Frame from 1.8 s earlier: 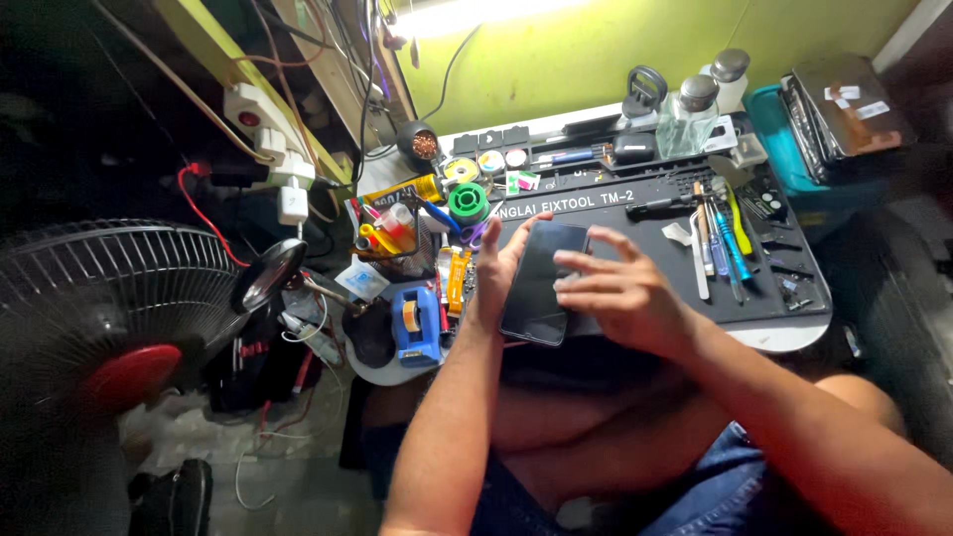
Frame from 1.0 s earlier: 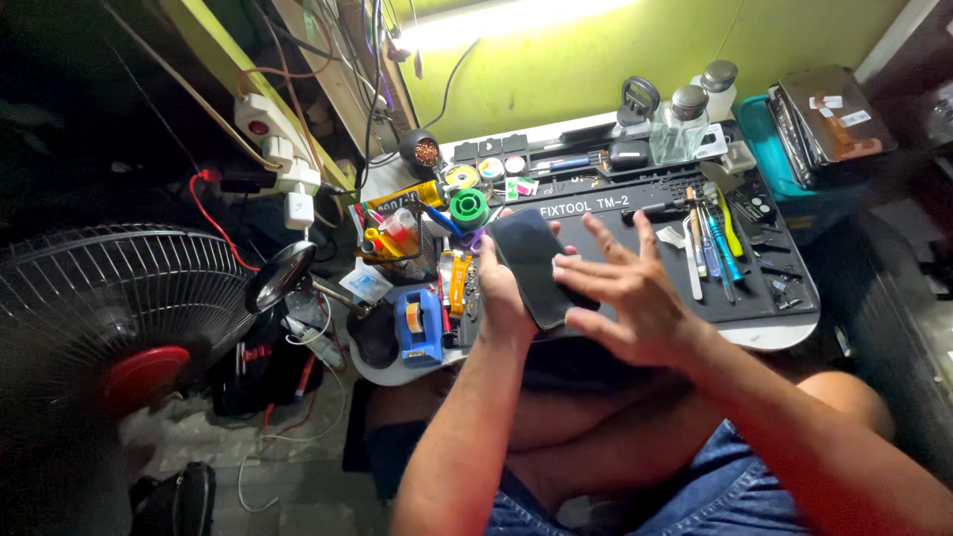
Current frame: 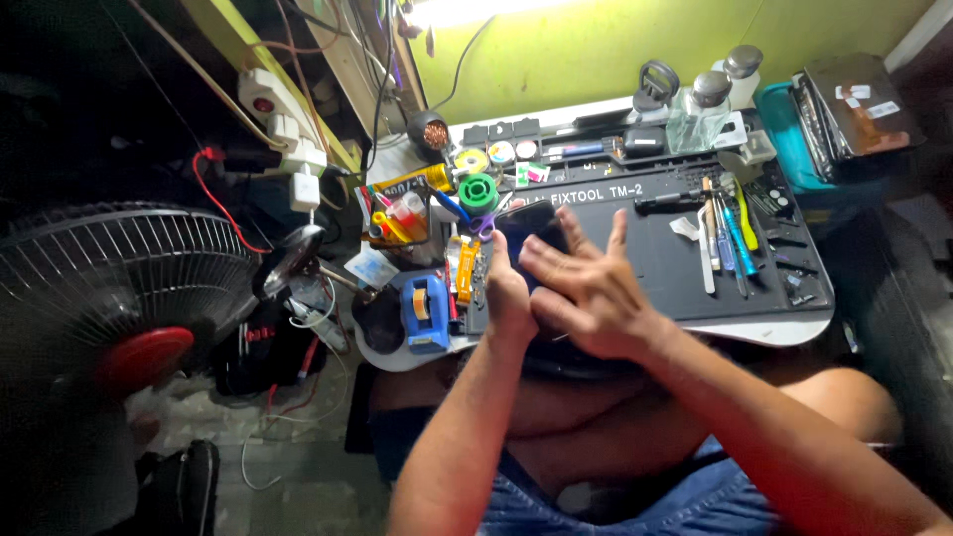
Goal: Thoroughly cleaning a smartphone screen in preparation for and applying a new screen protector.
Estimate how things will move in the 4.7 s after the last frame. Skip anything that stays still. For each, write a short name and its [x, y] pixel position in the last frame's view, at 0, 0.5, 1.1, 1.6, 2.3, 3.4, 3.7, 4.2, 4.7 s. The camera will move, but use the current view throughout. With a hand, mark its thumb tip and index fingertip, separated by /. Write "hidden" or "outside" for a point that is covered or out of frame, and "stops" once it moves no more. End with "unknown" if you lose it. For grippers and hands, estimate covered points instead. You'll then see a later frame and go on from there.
dark blue smartphone: [533, 256] [549, 255] [557, 257] [557, 226] [560, 227] [558, 244] [561, 251] [558, 247] [555, 240]
small white wipe: [591, 232] [606, 215] [633, 202] [655, 192] stops
left hand: [492, 226]/[522, 235] [515, 215]/[551, 205] [504, 196]/[575, 205] [515, 209]/[530, 194] [496, 208]/[542, 184] [511, 201]/[522, 182] [478, 208]/[522, 188] [483, 202]/[528, 186] [585, 250]/[536, 178]
right hand: [530, 296]/[520, 257] [603, 206]/[599, 194] [611, 192]/[607, 152] [587, 245]/[594, 209] [608, 190]/[559, 207] [579, 202]/[557, 218] [584, 205]/[553, 224] [589, 198]/[555, 209] [574, 234]/[564, 217]

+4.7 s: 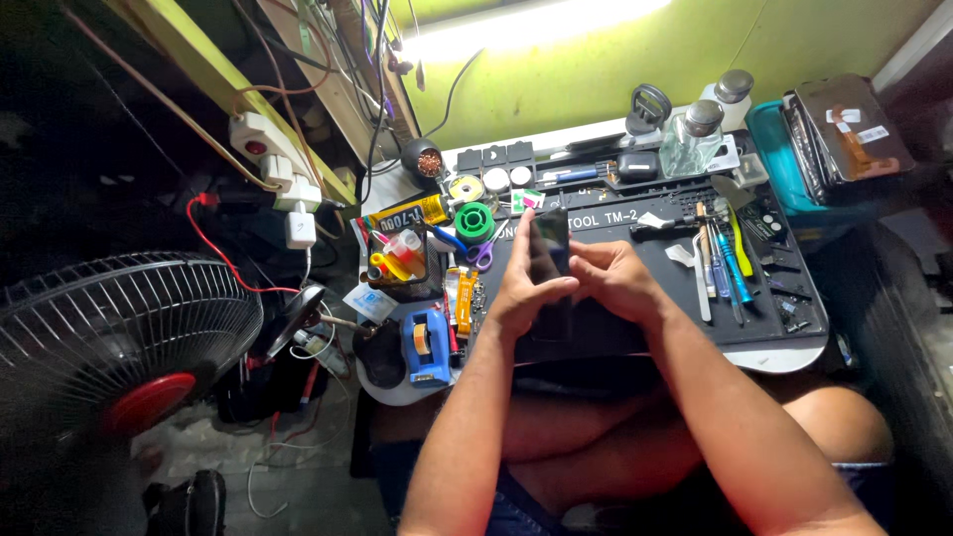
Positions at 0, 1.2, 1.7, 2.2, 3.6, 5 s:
dark blue smartphone: [551, 268] [534, 276] [534, 283] [536, 290] [532, 295] [530, 299]
small white wipe: [679, 255] [679, 255] [680, 255] [578, 275] [529, 253] [542, 238]
left hand: [582, 283]/[531, 208] [502, 246]/[547, 218] [482, 242]/[548, 225] [482, 258]/[545, 243] [489, 259]/[530, 233] [486, 253]/[537, 232]
right hand: [570, 260]/[560, 243] [568, 278]/[563, 257] [671, 251]/[675, 242] [583, 272]/[577, 256] [532, 313]/[525, 262] [545, 284]/[541, 245]

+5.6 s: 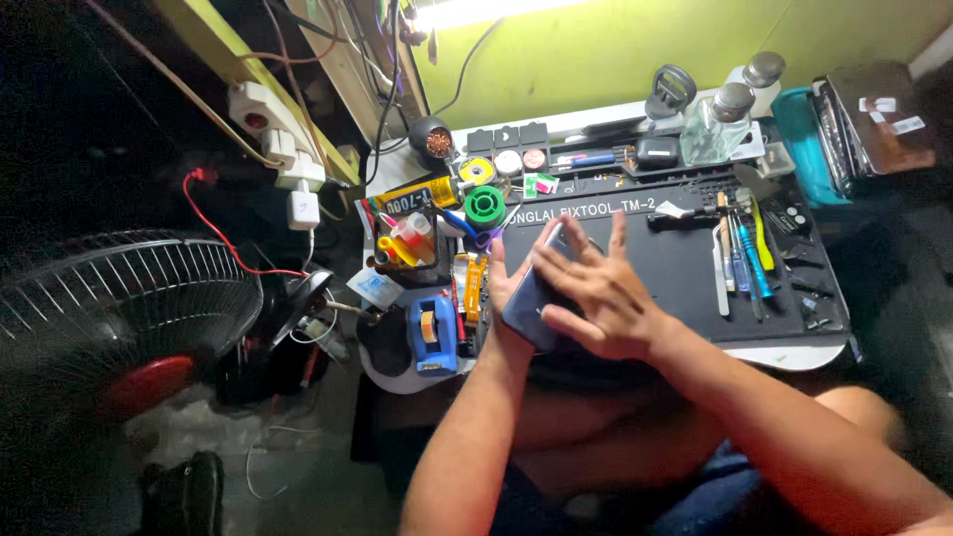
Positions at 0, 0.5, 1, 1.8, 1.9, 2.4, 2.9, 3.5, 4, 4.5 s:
dark blue smartphone: [539, 289] [544, 288] [545, 289] [544, 288] [544, 288] [545, 287] [542, 288] [541, 287] [544, 285] [551, 269]
small white wipe: [560, 227] [561, 231] [567, 238] [568, 246] [569, 246] [566, 240] [557, 250] [571, 241] [567, 230] [558, 245]
left hand: [498, 236]/[555, 219] [499, 240]/[558, 221] [502, 240]/[558, 223] [503, 240]/[560, 222] [502, 240]/[559, 221] [501, 240]/[557, 223] [534, 254]/[552, 221] [530, 253]/[546, 219] [532, 252]/[557, 222] [538, 242]/[548, 210]
right hand: [542, 313]/[528, 260] [557, 288]/[562, 241] [556, 287]/[564, 239] [549, 298]/[562, 253] [551, 297]/[564, 252] [564, 308]/[559, 245] [556, 316]/[550, 256] [570, 286]/[568, 245] [574, 275]/[568, 236] [538, 381]/[511, 324]

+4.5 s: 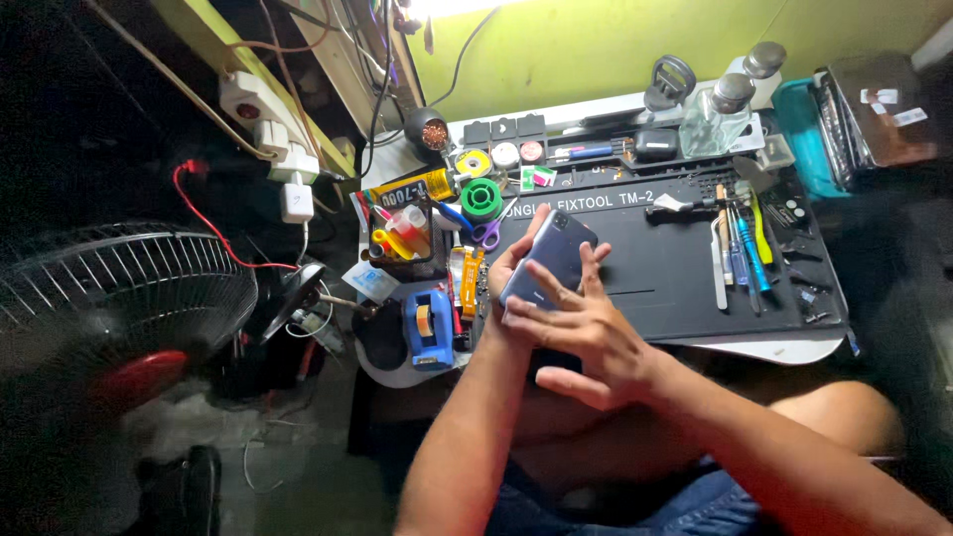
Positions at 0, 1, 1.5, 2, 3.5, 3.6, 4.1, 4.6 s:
small white wipe: [555, 244] [532, 278] [534, 285] [526, 298] [516, 288] [519, 287] [533, 280] hidden
left hand: [535, 241]/[546, 209] [542, 241]/[555, 215] [555, 248]/[568, 223] [558, 251]/[566, 225] [558, 251]/[570, 229] [550, 246]/[562, 229] stops
right hand: [534, 381]/[507, 324] [547, 310]/[526, 287] [537, 293]/[540, 292] [531, 304]/[530, 291] [511, 349]/[517, 288] [516, 361]/[519, 301] [527, 348]/[532, 294] [527, 339]/[527, 286]

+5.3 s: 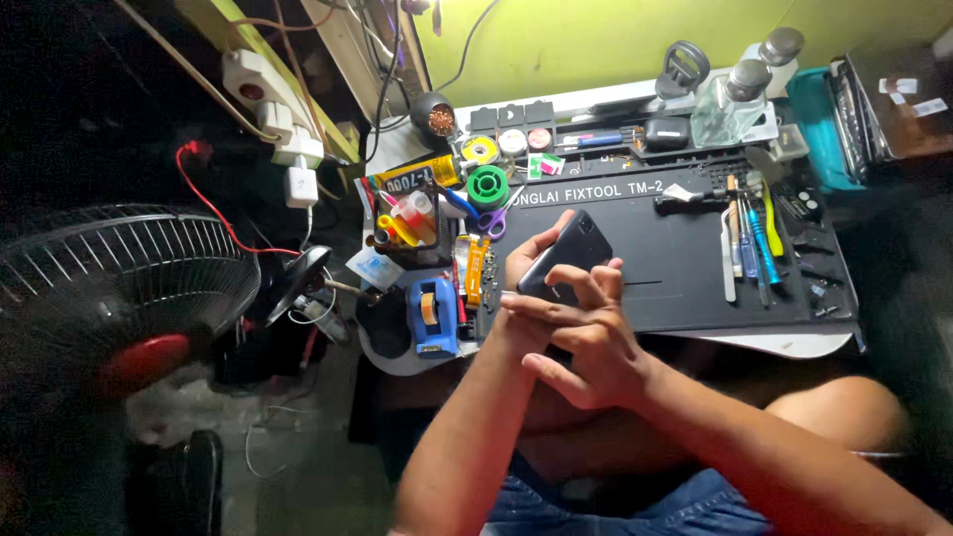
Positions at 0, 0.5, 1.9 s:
left hand: [561, 243]/[593, 231] [565, 230]/[601, 234] [549, 243]/[521, 216]
right hand: [524, 362]/[524, 339] [547, 328]/[547, 328] [579, 315]/[577, 306]

